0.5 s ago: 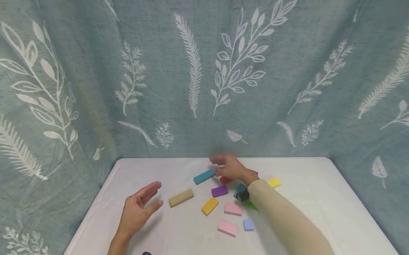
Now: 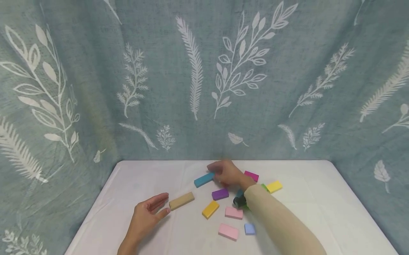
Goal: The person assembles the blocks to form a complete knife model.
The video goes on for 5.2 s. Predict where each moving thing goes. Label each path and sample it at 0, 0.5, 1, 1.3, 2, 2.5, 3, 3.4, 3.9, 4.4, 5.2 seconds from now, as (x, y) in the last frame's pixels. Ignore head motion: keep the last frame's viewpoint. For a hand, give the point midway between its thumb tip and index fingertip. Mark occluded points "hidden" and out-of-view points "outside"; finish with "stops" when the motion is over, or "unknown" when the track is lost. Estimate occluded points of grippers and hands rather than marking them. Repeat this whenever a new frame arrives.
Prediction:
long tan wooden block: (181, 200) (182, 201) (169, 199) (162, 198) (183, 203) stops
long teal block: (204, 179) (204, 181) (202, 180) (195, 193) (213, 206) (220, 203) (214, 202) (210, 202) stops
orange-yellow block: (210, 209) (210, 209) (210, 209) (210, 209) (216, 215) stops
left hand: (163, 199) (168, 203) (155, 199) (148, 198) (168, 200) (171, 200) stops
right hand: (202, 172) (201, 174) (201, 174) (194, 187) (212, 200) (218, 197) (212, 197) (208, 198) (208, 198) (207, 198) (225, 192)

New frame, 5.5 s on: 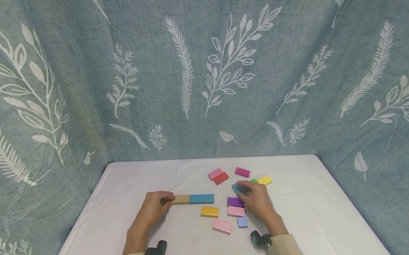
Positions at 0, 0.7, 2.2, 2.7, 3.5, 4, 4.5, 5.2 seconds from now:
short teal block: (238, 190) (249, 189) (223, 190) (223, 198) stops
light pink block: (236, 211) (236, 211) (236, 211) (238, 219) stops
right hand: (228, 187) (245, 185) (216, 188) (217, 195) stops

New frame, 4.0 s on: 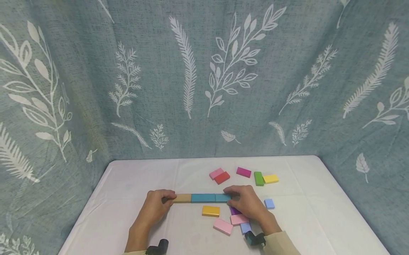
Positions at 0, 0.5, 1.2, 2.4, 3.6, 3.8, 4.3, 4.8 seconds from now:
green block: (256, 204) (256, 204) (256, 204) (256, 205) (241, 195) (240, 196) stops

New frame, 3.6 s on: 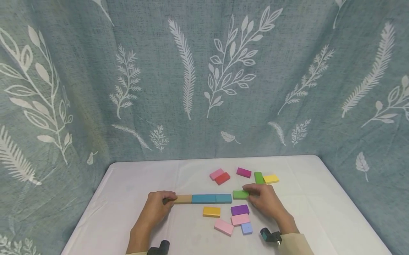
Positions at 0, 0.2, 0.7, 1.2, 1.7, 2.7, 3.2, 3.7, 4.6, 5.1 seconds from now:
purple block: (240, 210) (240, 210) (240, 210) (240, 210) (240, 210) (238, 211) (238, 210) (241, 210) (258, 188) (256, 194)
right hand: (236, 191) (235, 193) (235, 194) (234, 194) (237, 197) (233, 207) (232, 206) (235, 207) (252, 186) (251, 191)

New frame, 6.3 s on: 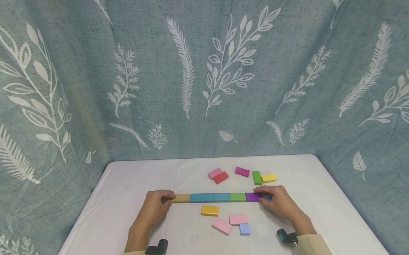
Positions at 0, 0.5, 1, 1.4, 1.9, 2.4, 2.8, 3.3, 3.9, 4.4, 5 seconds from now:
orange-yellow block: (210, 210) (210, 210) (210, 210) (210, 210) (210, 210) (210, 210) (210, 210) (210, 210) (222, 208) stops
right hand: (247, 194) (247, 194) (247, 193) (247, 193) (246, 192) (225, 197) (212, 205) (205, 209) (217, 205) (219, 206) (214, 205)

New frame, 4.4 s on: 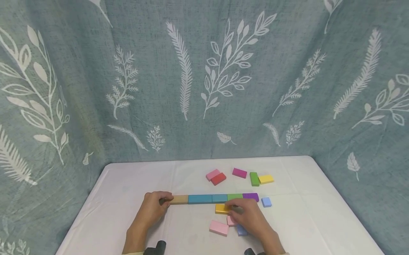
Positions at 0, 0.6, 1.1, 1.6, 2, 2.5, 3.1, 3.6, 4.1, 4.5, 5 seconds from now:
light pink block: (233, 221) (233, 221) (233, 221) (233, 221) (241, 219) (246, 218) (219, 209) (206, 208) stops
right hand: (217, 207) (212, 206) (214, 204) (228, 210) (235, 210) (239, 214) (214, 205) (200, 203) (199, 204) (200, 205) (222, 212)

